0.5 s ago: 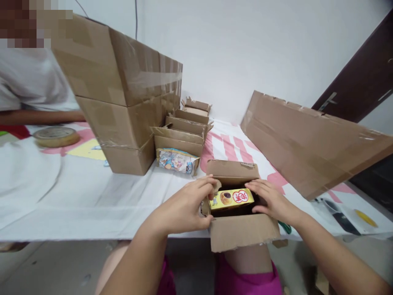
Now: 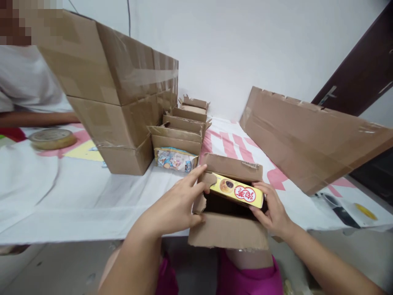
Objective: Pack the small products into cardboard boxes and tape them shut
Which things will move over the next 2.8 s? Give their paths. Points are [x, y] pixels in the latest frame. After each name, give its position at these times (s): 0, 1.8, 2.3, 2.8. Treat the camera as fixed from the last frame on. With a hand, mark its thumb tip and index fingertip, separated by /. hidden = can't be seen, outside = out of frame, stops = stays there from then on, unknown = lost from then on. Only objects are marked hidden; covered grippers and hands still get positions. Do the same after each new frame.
open cardboard box with torn flaps: [228, 209] [172, 175] stops
yellow snack box: [236, 192] [236, 196] [237, 196] [241, 179]
left hand: [200, 216]/[209, 197] [179, 200]/[187, 181] unknown
right hand: [253, 206]/[254, 187] [249, 205]/[255, 189] [243, 211]/[244, 203] [247, 191]/[248, 183]

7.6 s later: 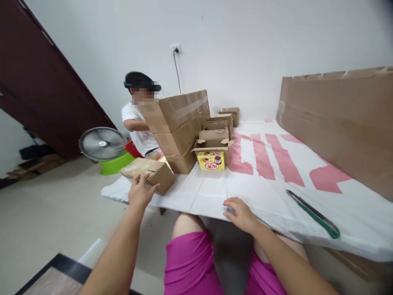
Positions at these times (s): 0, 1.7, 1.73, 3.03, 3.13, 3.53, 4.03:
small taped cardboard box: [147, 175] [218, 184] [222, 185] [237, 191] [238, 192] [238, 192] [234, 196]
green utility knife: [314, 214] [314, 214] [314, 214] [303, 204] [305, 203] [252, 171] [235, 171]
left hand: [157, 181]/[148, 174] [196, 177]/[201, 175] [199, 178]/[203, 176] [223, 206]/[216, 172] stops
right hand: [225, 214]/[222, 206] [222, 250]/[223, 242] [223, 251]/[224, 243] [301, 207]/[299, 199] [302, 205]/[300, 196] [259, 176]/[250, 165] [232, 177]/[222, 174]

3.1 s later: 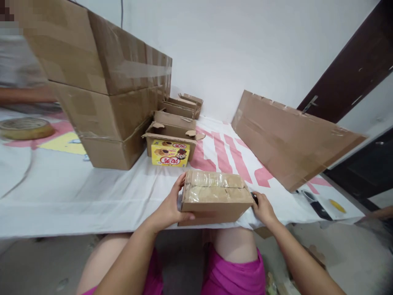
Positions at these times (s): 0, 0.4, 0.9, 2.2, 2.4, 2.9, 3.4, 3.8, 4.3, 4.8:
green utility knife: [255, 198] [236, 174] [221, 173] [242, 177] [244, 178] [247, 179] [262, 176] [251, 180] [256, 174] hidden
left hand: [195, 216]/[184, 173] [195, 216]/[185, 172] [195, 218]/[185, 173] [197, 219]/[188, 174] [197, 219]/[188, 174] [198, 220]/[189, 174] [197, 218]/[188, 174] [198, 218]/[189, 174] [198, 217]/[189, 174] [186, 220]/[185, 177]
right hand: [253, 200]/[252, 192] [241, 180]/[233, 168] [212, 180]/[198, 176] [234, 185]/[222, 182] [235, 185]/[223, 183] [238, 185]/[226, 184] [252, 180]/[238, 181] [242, 183]/[230, 180] [262, 176]/[251, 171] [257, 200]/[252, 202]

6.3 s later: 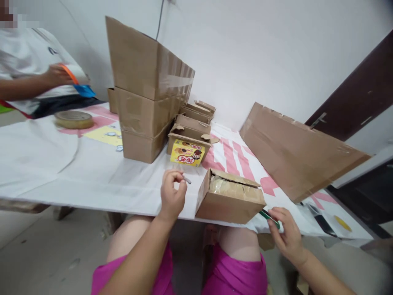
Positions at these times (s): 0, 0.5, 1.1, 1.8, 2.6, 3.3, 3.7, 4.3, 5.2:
small round sticker: [187, 179] [244, 244] [246, 240] [294, 223] hidden hidden hidden hidden hidden
left hand: [185, 182]/[184, 182] [238, 243]/[243, 244] [238, 241]/[243, 244] [210, 190]/[206, 176] [210, 190]/[212, 190] stops
right hand: [272, 222]/[269, 212] [255, 245]/[250, 247] [251, 245]/[247, 247] [292, 225]/[291, 223] [245, 193]/[240, 194] [235, 185]/[232, 181] [239, 180]/[232, 183] [237, 184]/[231, 184] [239, 184]/[236, 186]

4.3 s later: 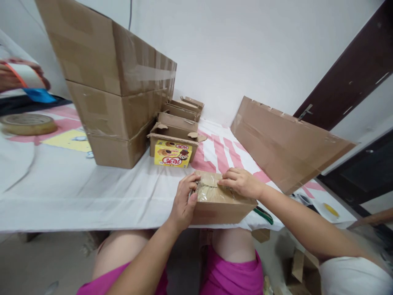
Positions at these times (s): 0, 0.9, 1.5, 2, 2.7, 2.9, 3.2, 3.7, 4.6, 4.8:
left hand: [195, 193]/[198, 191] [194, 193]/[198, 193] [194, 193]/[198, 193] [194, 193]/[198, 192] [194, 192]/[199, 191] [193, 192]/[198, 190] [196, 193]/[202, 188] [196, 192]/[202, 200] [204, 197]/[204, 193] [204, 195]/[203, 191]
right hand: [226, 184]/[220, 185] [228, 184]/[226, 186] [238, 188]/[236, 190] [245, 193]/[244, 195] [258, 198]/[257, 200] [267, 194]/[267, 194] [268, 191]/[275, 195] [253, 204]/[247, 200] [248, 197]/[247, 193] [253, 196]/[254, 192]

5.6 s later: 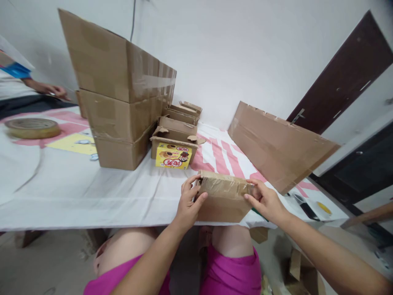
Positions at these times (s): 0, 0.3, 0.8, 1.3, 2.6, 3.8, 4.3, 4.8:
left hand: [205, 192]/[205, 195] [206, 193]/[205, 198] [206, 193]/[207, 197] [205, 193]/[205, 198] [205, 192]/[201, 200] [205, 193]/[201, 200] [205, 193]/[199, 202] [204, 195]/[207, 194]
right hand: [247, 195]/[246, 182] [248, 193]/[244, 184] [239, 189]/[233, 187] [245, 189]/[240, 192] [248, 194]/[249, 184] [246, 184]/[245, 180] [245, 173]/[245, 176] [270, 182]/[267, 177]

